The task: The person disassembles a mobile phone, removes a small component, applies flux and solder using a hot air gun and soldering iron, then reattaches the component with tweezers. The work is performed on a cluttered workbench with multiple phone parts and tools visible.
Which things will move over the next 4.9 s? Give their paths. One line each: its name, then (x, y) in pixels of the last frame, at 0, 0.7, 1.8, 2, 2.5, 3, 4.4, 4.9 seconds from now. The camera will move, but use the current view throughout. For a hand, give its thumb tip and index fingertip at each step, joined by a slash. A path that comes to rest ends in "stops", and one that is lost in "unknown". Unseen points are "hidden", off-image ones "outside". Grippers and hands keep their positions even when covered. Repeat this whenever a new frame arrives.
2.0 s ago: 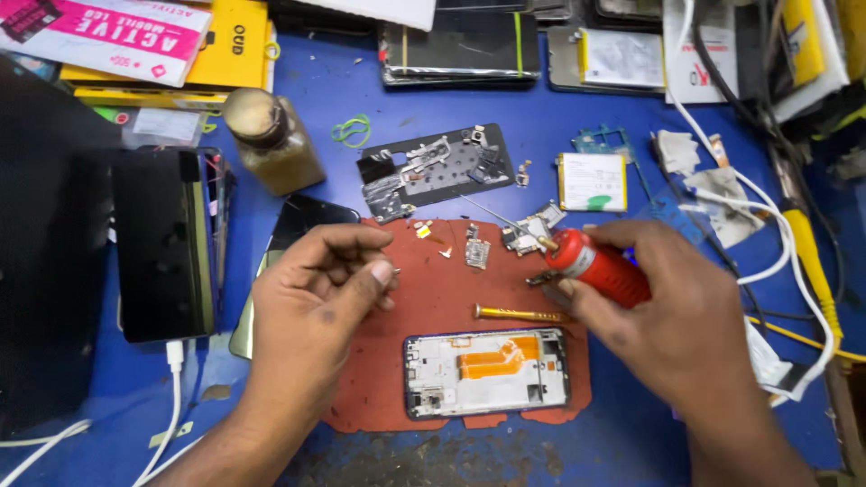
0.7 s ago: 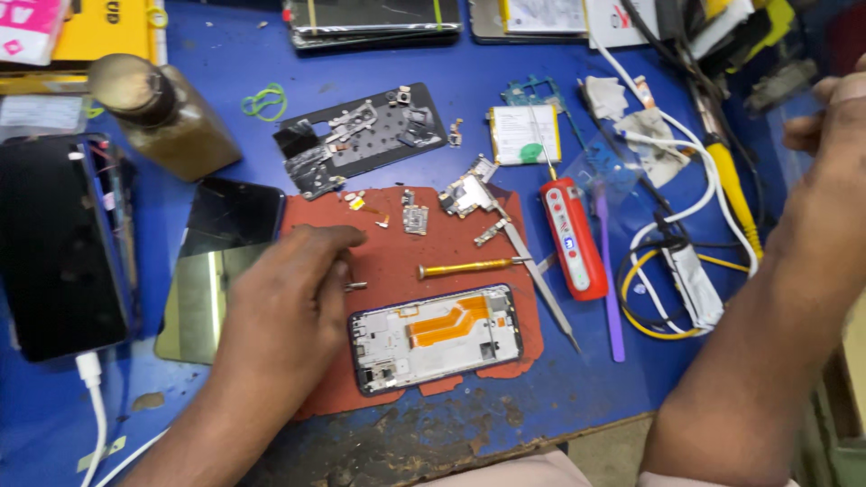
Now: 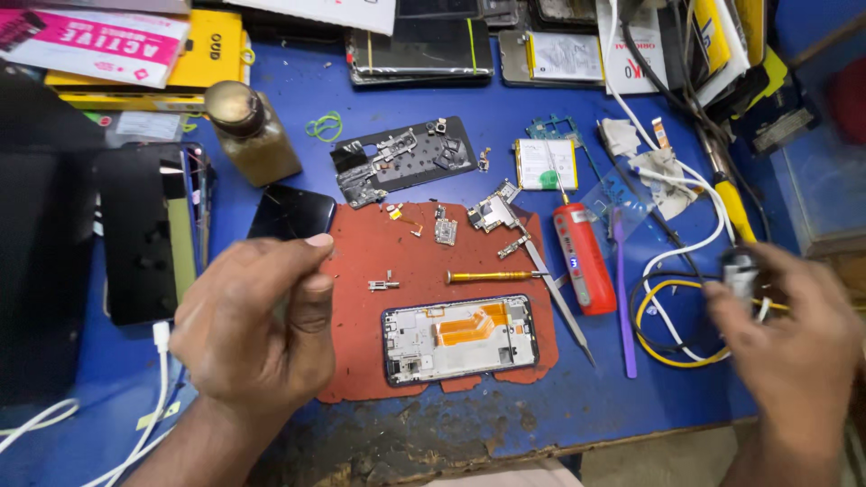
black and white glue tube: (741, 281) (471, 466) (538, 351) (526, 353) (484, 355) (468, 354) stops
left hand: (325, 260)/(312, 245) outside/(422, 419) (309, 411)/(327, 383) (349, 397)/(356, 382) (350, 383)/(357, 365) (345, 387)/(355, 367) (321, 415)/(356, 370) (351, 378)/(357, 369)
right hand: (707, 285)/(745, 247) outside/(473, 449) (530, 361)/(541, 333) (518, 363)/(528, 334) (493, 360)/(491, 336) (477, 361)/(474, 335) stops

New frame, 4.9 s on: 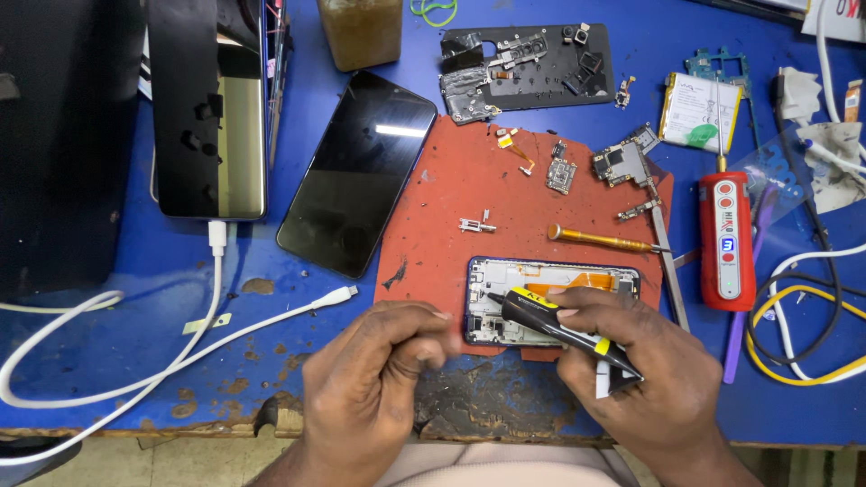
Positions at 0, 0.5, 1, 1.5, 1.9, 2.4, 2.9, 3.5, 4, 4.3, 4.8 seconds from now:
black and white glue tube: (568, 334) (576, 337) (634, 332) (626, 335) (629, 340) (654, 364) outside (818, 269) (831, 264) (841, 278) (841, 278)
small black glue cap: hidden hidden (499, 328) (567, 368) (569, 370) (575, 374) (817, 212) (783, 203) (811, 204) (823, 206) (823, 206)
left hand: (428, 330)/(436, 321) (409, 322)/(426, 308) (489, 338)/(487, 315) (546, 368)/(539, 355) (547, 365)/(539, 359) (580, 393)/(544, 372) outside outside outside outside/(567, 463) (449, 234)/(460, 225)
right hand: (567, 336)/(578, 315) (578, 342)/(589, 317) (639, 339)/(637, 301) (637, 342)/(617, 304) (636, 345)/(621, 304) (642, 378)/(664, 338) outside (824, 281)/(845, 282) (850, 284)/(863, 286) (840, 261)/outside (618, 216)/(652, 188)

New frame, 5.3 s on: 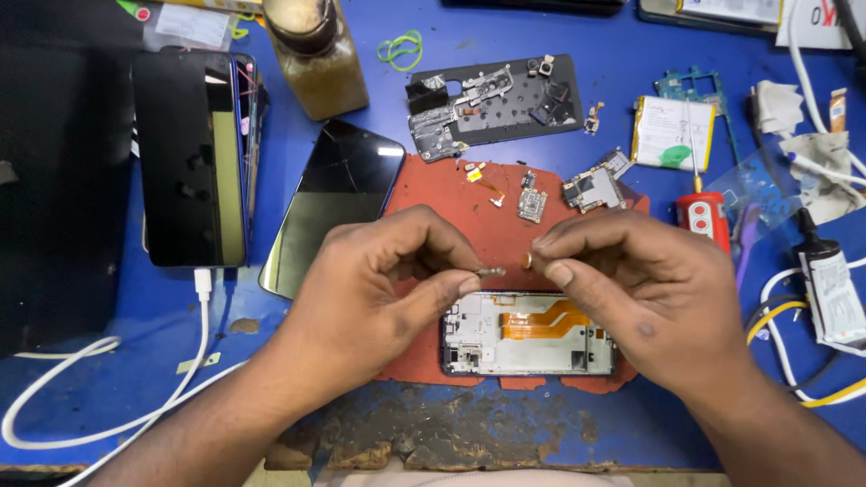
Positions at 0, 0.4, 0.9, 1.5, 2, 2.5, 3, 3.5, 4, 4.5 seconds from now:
small metal phone component with flex tab: (489, 272) (509, 303) (504, 300) (497, 291) (487, 299) (494, 291) (474, 279) (455, 278) (436, 276) (433, 260)
long metal tweezers: (681, 346) (681, 346) (681, 346) (681, 346) (681, 346) (681, 346) (681, 346) (649, 284) (749, 314) (746, 222)
left hand: (469, 285)/(460, 276) (487, 299)/(449, 276) (497, 292)/(463, 275) (482, 289)/(492, 286) (478, 297)/(483, 288) (483, 287)/(489, 275) (462, 276)/(466, 267) (430, 274)/(431, 254) (410, 279)/(421, 254) (399, 306)/(424, 289)
right hand: (560, 272)/(554, 251) (529, 301)/(516, 278) (523, 318)/(523, 294) (521, 307)/(519, 287) (505, 313)/(505, 291) (507, 305)/(513, 287) (676, 221)/(670, 200) (658, 346)/(668, 299) (765, 371)/(775, 329) (679, 267)/(695, 247)

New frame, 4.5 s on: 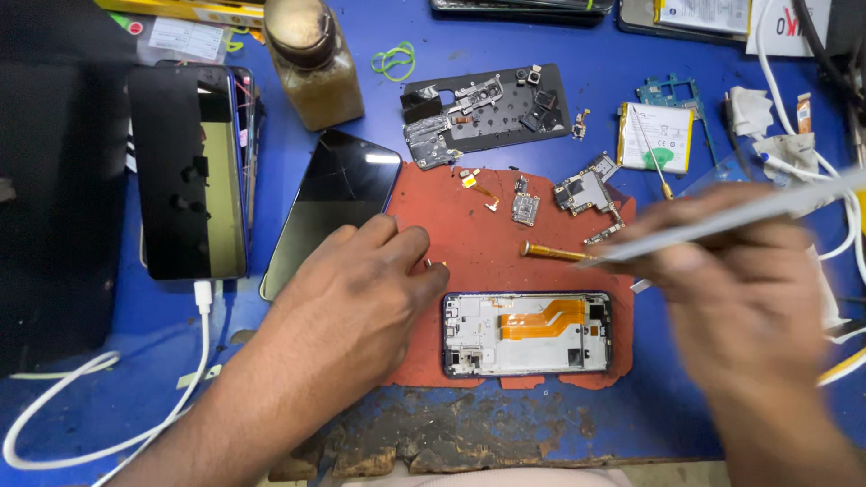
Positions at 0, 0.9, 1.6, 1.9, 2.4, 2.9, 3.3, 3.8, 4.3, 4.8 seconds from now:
long metal tweezers: (731, 219) (554, 235) (525, 249) (524, 254) (519, 255) (480, 283) (526, 262) (569, 229) (533, 242) (527, 218)
left hand: (401, 311)/(425, 293) (395, 313)/(428, 280) (394, 313)/(423, 282) (395, 312)/(422, 281) (395, 313)/(419, 283) (395, 312)/(416, 298) (391, 317)/(429, 279) (393, 319)/(427, 277) stops
right hand: (668, 264)/(681, 244) (494, 273)/(506, 238) (479, 273)/(483, 239) (478, 277)/(485, 243) (474, 276)/(475, 248) (458, 300)/(452, 279) (485, 282)/(484, 254) (509, 264)/(515, 238) (481, 269)/(482, 249) (486, 259)/(494, 226)

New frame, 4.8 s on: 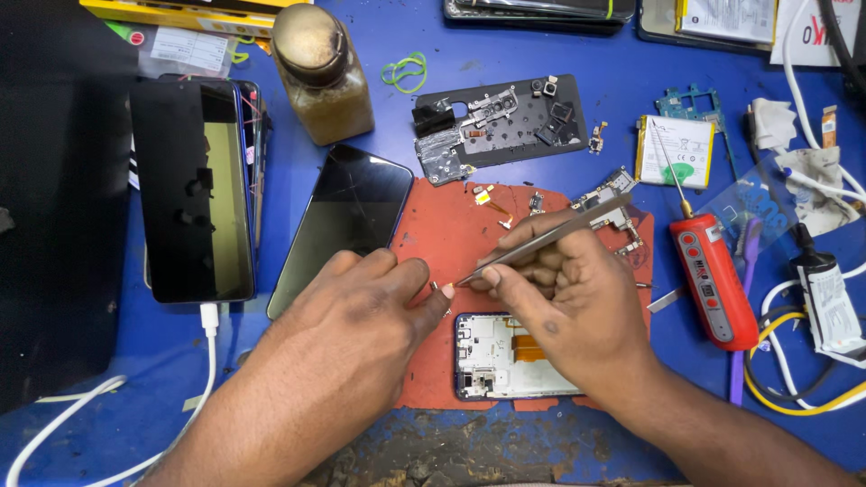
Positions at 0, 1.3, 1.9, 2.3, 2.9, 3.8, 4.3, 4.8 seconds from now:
small metal phone component with flex tab: (441, 294) (440, 303) (444, 305) (444, 302) (499, 299) (504, 311) (509, 311) (510, 304)
long metal tweezers: (544, 239) (594, 237) (625, 242) (485, 276) (496, 281) stops
left hand: (409, 345)/(434, 297) (409, 311)/(438, 283) (403, 309)/(403, 287) (400, 317)/(427, 293) (480, 309)/(477, 292) (498, 313)/(492, 314) (491, 308)/(498, 306) (483, 313)/(492, 315)
right hand: (499, 278)/(508, 244) (528, 274)/(548, 242) (613, 269)/(620, 250) (540, 304)/(530, 281) (526, 316)/(516, 285) (522, 318)/(521, 304) (533, 323)/(530, 299) (538, 320)/(537, 292)

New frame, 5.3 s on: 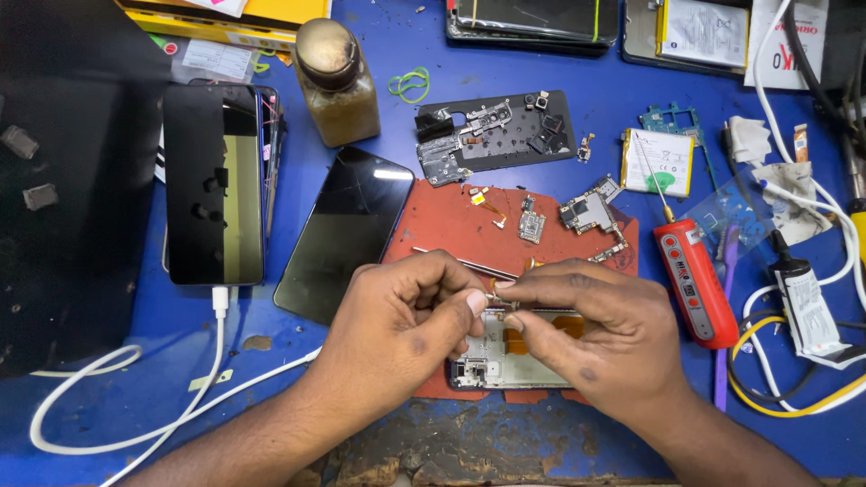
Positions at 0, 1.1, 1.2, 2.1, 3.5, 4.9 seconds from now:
small metal phone component with flex tab: (498, 300) (471, 356) (469, 355) (464, 356) (478, 364) hidden
left hand: (478, 302)/(483, 306) (431, 255)/(424, 266) (434, 255)/(425, 269) (418, 385)/(425, 371) (408, 414)/(450, 371) (429, 391)/(438, 376)
right hand: (520, 321)/(510, 287) (504, 374)/(492, 357) (501, 377)/(485, 355) (506, 392)/(475, 357) (525, 368)/(508, 341) (504, 291)/(507, 273)

